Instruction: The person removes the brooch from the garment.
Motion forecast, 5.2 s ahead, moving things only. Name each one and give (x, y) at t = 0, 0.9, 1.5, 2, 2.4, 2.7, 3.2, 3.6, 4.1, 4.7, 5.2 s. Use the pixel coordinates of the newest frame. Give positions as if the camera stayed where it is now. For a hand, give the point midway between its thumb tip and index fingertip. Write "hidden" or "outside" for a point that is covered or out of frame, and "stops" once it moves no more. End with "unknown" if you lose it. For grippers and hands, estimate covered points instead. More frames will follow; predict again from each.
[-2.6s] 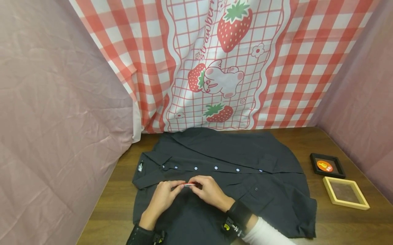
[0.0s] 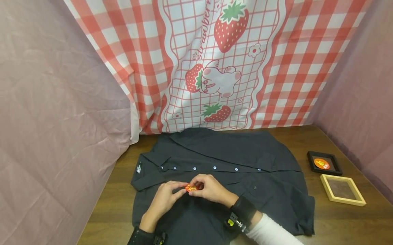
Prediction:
round red and yellow brooch: (192, 188) (196, 181) (203, 179) (205, 178) (206, 178) (208, 178) (210, 177) (214, 176) (218, 174) (224, 173) (229, 172)
right hand: (193, 190) (198, 184) (204, 182) (205, 180) (207, 181) (209, 181) (211, 180) (214, 178) (218, 177) (223, 174) (228, 172)

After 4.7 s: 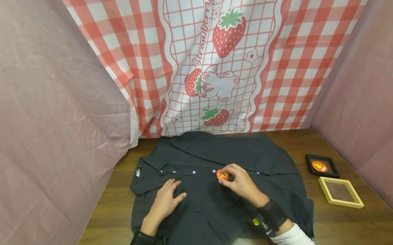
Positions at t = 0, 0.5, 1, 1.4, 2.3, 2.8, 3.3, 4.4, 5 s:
round red and yellow brooch: (223, 176) (228, 175) (233, 175) (237, 175) (247, 175) (255, 174) (263, 173) (279, 172) (288, 173)
right hand: (223, 177) (228, 175) (233, 175) (237, 176) (246, 175) (254, 174) (262, 173) (277, 171) (287, 172)

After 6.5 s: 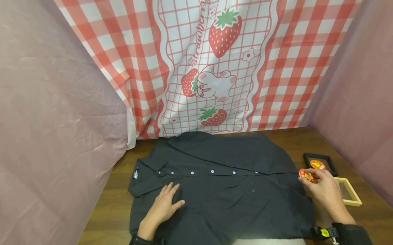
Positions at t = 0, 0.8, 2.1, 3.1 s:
round red and yellow brooch: (306, 176) (320, 179) (336, 188) (338, 191)
right hand: (305, 174) (318, 176) (335, 184) (338, 189)

